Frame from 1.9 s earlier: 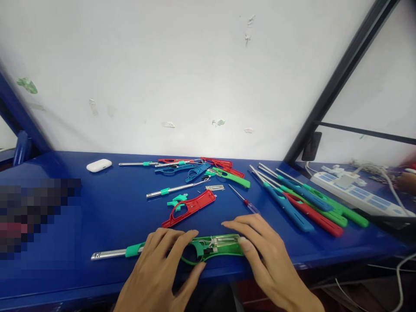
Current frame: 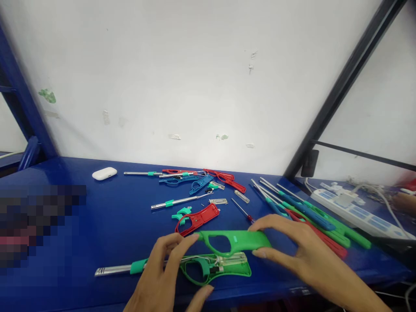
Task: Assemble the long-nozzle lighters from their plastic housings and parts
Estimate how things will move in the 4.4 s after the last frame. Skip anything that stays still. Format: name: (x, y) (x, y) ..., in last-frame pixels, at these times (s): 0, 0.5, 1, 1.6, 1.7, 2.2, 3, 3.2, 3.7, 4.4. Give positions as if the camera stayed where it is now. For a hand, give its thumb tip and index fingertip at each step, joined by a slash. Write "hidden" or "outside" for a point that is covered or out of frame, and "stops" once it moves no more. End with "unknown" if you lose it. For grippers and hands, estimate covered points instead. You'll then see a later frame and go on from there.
green long-nozzle lighter body: hidden (205, 272) (204, 273) (203, 272) (204, 272) (203, 273) (205, 273) (205, 273) (205, 275) (196, 269)
green housing cover: (234, 241) (217, 263) (215, 265) (214, 264) (214, 264) (214, 265) (215, 267) (215, 267) (214, 268) (204, 267)
right hand: (253, 251)/(250, 236) (236, 271)/(233, 258) (232, 278)/(224, 260) (232, 275)/(220, 253) (232, 275)/(221, 255) (232, 276)/(222, 258) (232, 272)/(227, 264) (230, 275)/(226, 261) (210, 283)/(212, 275) (208, 275)/(202, 266)

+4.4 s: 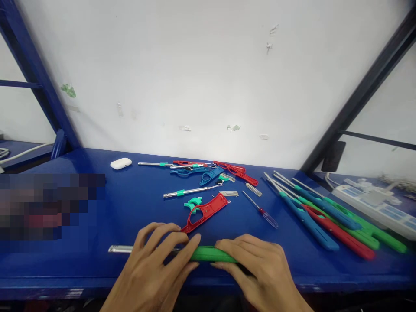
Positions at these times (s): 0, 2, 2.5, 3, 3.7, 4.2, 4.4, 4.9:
green long-nozzle lighter body: (207, 254) (205, 263) (209, 242) (207, 244) (207, 251) (206, 254) (208, 260) (206, 249)
green housing cover: (214, 252) (213, 261) (216, 242) (215, 244) (214, 248) (214, 252) (214, 258) hidden
left hand: (190, 254)/(201, 238) (181, 252)/(198, 258) (175, 246)/(183, 232) (182, 248)/(190, 243) (187, 257)/(194, 241) (184, 259)/(198, 253) (195, 261)/(207, 252) (186, 258)/(205, 249)

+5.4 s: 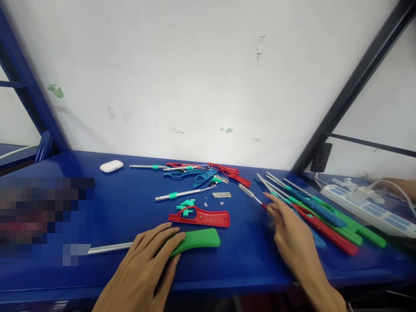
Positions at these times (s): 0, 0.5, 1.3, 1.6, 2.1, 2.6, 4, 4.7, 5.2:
green long-nozzle lighter body: (191, 240) (189, 255) (189, 252) (190, 252) stops
small red-handled screwdriver: (264, 206) (251, 205) (246, 198) (242, 203) (242, 203) (245, 204) (235, 233) (234, 227) (228, 230)
left hand: (178, 257)/(186, 234) (164, 256)/(185, 241) (179, 257)/(187, 238) (180, 259)/(188, 239) (180, 259)/(188, 238) (181, 261)/(188, 239) (180, 258)/(189, 237) stops
right hand: (268, 210)/(259, 198) (243, 202)/(244, 201) (235, 196)/(237, 199) (231, 203)/(234, 207) (230, 203)/(232, 206) (234, 203)/(234, 203) (222, 229)/(225, 239) (222, 220)/(232, 238) (211, 223)/(235, 244)

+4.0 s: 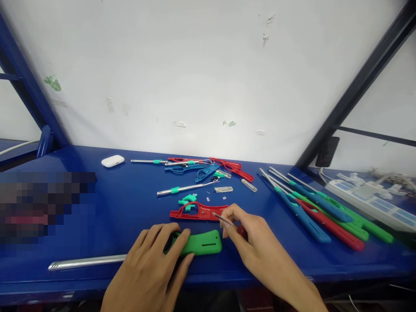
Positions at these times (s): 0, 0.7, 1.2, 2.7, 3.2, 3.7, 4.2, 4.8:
small red-handled screwdriver: (239, 229) (238, 222) (231, 226) (222, 223) (222, 226) stops
right hand: (225, 224)/(228, 234) (225, 215)/(235, 233) (214, 218)/(239, 239) (205, 217)/(223, 231) (204, 224)/(222, 234) (201, 228)/(224, 236) stops

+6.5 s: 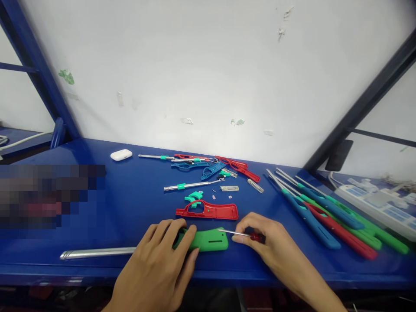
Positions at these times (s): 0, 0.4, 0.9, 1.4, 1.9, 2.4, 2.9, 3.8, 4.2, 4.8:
small red-handled screwdriver: (254, 237) (259, 225) (244, 235) (246, 232) (245, 232) (247, 236) (247, 238) (247, 218) (300, 196) (252, 207)
tiny metal screw: (234, 237) (231, 221) (221, 231) (221, 228) (220, 230) (221, 231) (221, 232) (221, 236) hidden hidden
right hand: (232, 232)/(236, 241) (234, 219)/(230, 226) (218, 230)/(220, 236) (220, 226)/(219, 235) (219, 229)/(218, 234) (221, 231)/(216, 234) (222, 233)/(215, 236) (239, 224)/(240, 216) (280, 189)/(290, 202) (234, 195)/(245, 220)

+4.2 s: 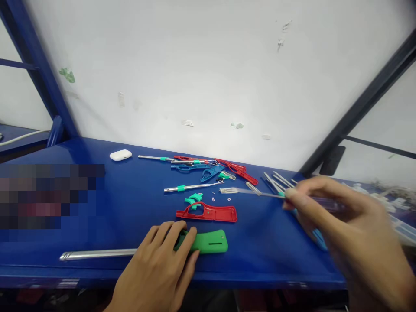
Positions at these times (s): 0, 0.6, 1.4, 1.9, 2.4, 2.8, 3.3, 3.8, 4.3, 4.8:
small red-handled screwdriver: (299, 199) (253, 210) (247, 210) (248, 210) (237, 212) (239, 212) (240, 212) (243, 214) (242, 218) (245, 218)
right hand: (280, 192)/(289, 205) (236, 198)/(246, 222) (229, 199)/(241, 220) (229, 199)/(243, 223) (223, 215)/(219, 194) (234, 211)/(224, 200) (244, 207)/(224, 194) (249, 211)/(232, 203) (251, 211)/(233, 207) (251, 212)/(239, 213)

